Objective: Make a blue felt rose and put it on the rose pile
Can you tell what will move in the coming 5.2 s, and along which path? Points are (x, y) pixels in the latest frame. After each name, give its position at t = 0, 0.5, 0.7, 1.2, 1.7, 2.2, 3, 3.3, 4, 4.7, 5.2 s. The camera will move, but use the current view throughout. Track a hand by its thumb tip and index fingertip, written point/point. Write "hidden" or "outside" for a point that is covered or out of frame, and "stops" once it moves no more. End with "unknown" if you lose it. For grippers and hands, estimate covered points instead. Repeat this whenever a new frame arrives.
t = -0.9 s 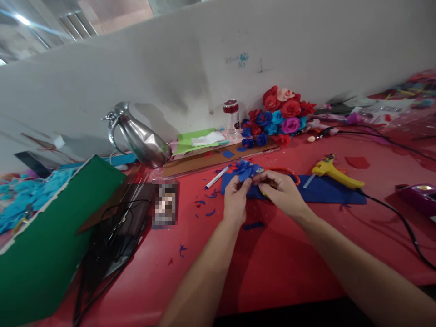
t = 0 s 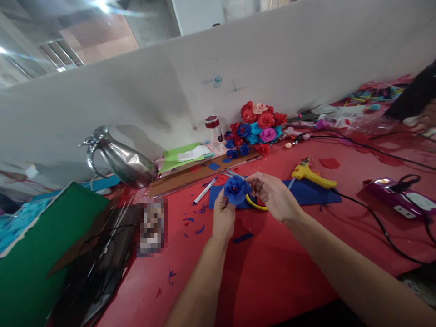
blue felt rose: (236, 189) (237, 187) (240, 187) (234, 184) (238, 184) (237, 184) (231, 187) (236, 191) (225, 183) (228, 185) (240, 193)
left hand: (241, 193)/(239, 186) (243, 194)/(239, 189) (243, 193)/(242, 194) (241, 193)/(237, 191) (245, 195)/(241, 194) (242, 194)/(239, 192) (236, 192)/(233, 188) (241, 193)/(237, 189) (235, 195)/(233, 196) (238, 197)/(235, 200) (244, 200)/(240, 191)
right hand: (254, 174)/(248, 185) (238, 197)/(238, 192) (236, 197)/(237, 194) (236, 195)/(235, 193) (236, 196)/(236, 194) (235, 197)/(235, 192) (249, 195)/(247, 199) (250, 185)/(245, 187) (240, 191)/(237, 191) (244, 190)/(243, 190) (248, 186)/(248, 192)

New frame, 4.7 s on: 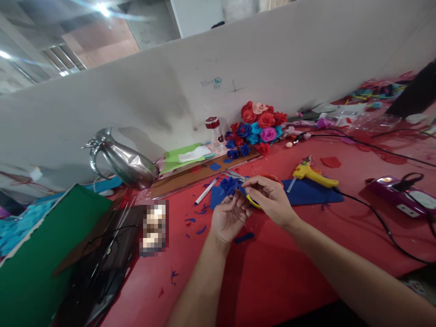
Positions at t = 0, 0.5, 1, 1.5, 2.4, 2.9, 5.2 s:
blue felt rose: (229, 185) (241, 193) (241, 192) (241, 191) (233, 180) (234, 180) (220, 175)
left hand: (239, 197)/(236, 200) (245, 200)/(241, 192) (241, 194)/(240, 192) (243, 195)/(241, 192) (238, 190)/(236, 191) (239, 190)/(236, 189) (227, 187)/(225, 189)
right hand: (244, 190)/(244, 190) (249, 186)/(249, 192) (247, 183)/(252, 193) (247, 183)/(253, 192) (245, 188)/(242, 191) (242, 191)/(242, 190) unknown

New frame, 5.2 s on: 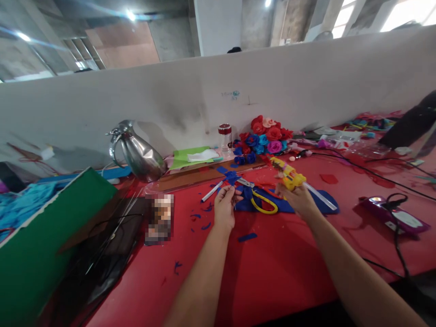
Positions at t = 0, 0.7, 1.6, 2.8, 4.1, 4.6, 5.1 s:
yellow hot glue gun: hidden (268, 192) (268, 192) (269, 193) (270, 195) (270, 192) (293, 179)

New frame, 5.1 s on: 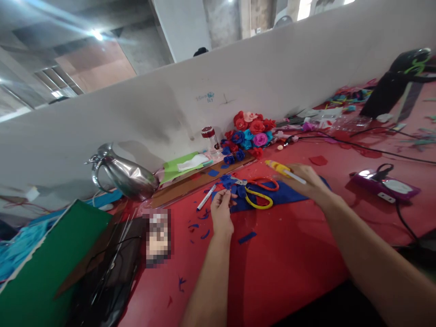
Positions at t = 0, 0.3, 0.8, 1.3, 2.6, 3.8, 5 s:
blue felt rose: (226, 182) (228, 182) (233, 180) (238, 182) (232, 188) (226, 188) (219, 190)
yellow hot glue gun: (281, 169) (292, 170) (311, 171) stops
scissors with yellow and red handles: (251, 189) (251, 189) (251, 189) (251, 189) (251, 189) (252, 189) (249, 180)
left hand: (231, 190)/(229, 194) (233, 190)/(232, 195) (238, 191)/(235, 194) (241, 191)/(239, 194) (234, 192)/(231, 194) (230, 195)/(225, 185) (220, 198)/(218, 192)

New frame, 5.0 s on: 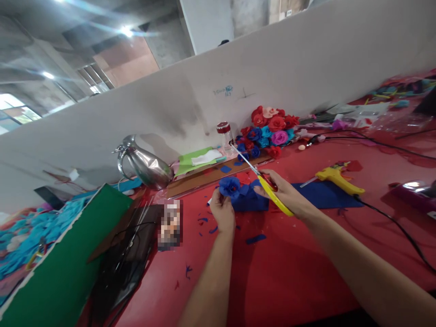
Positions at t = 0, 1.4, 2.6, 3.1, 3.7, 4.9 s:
blue felt rose: (230, 187) (232, 183) (215, 185) (223, 180) (219, 183) (224, 184)
scissors with yellow and red handles: (263, 181) (265, 178) (253, 201) (251, 201) (249, 203) (249, 204)
left hand: (231, 196)/(228, 189) (237, 189)/(236, 190) (224, 185)/(222, 186) (229, 187)/(229, 189) stops
right hand: (253, 189)/(256, 177) (266, 184)/(265, 168) (246, 196)/(244, 208) (244, 196)/(249, 212) (243, 199)/(245, 213) (240, 202)/(242, 215)

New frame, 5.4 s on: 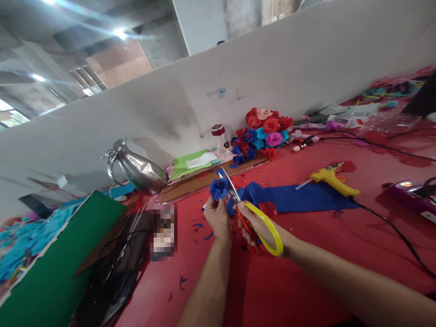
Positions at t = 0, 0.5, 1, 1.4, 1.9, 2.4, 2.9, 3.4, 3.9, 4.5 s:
blue felt rose: (219, 189) (217, 189) (215, 188) (215, 189) (215, 189) (214, 188) (216, 188) (207, 189) (212, 186) (220, 187)
scissors with yellow and red handles: (244, 209) (246, 207) (245, 207) (243, 210) (243, 210) (243, 210) (242, 211) (253, 189) (250, 174) (258, 175)
left hand: (225, 192)/(223, 193) (224, 192)/(221, 191) (222, 192)/(219, 192) (222, 192)/(220, 192) (221, 191)/(219, 192) (222, 192)/(219, 195) (222, 192)/(220, 195) (216, 190)/(214, 194) (218, 191)/(219, 193) (225, 195)/(224, 196)
right hand: (236, 206)/(235, 213) (237, 201)/(241, 215) (237, 203)/(241, 213) (237, 206)/(237, 217) (235, 209)/(237, 220) (236, 207)/(237, 219) (236, 205)/(239, 222) (247, 194)/(249, 188) (258, 174)/(249, 169) (242, 195)/(240, 195)

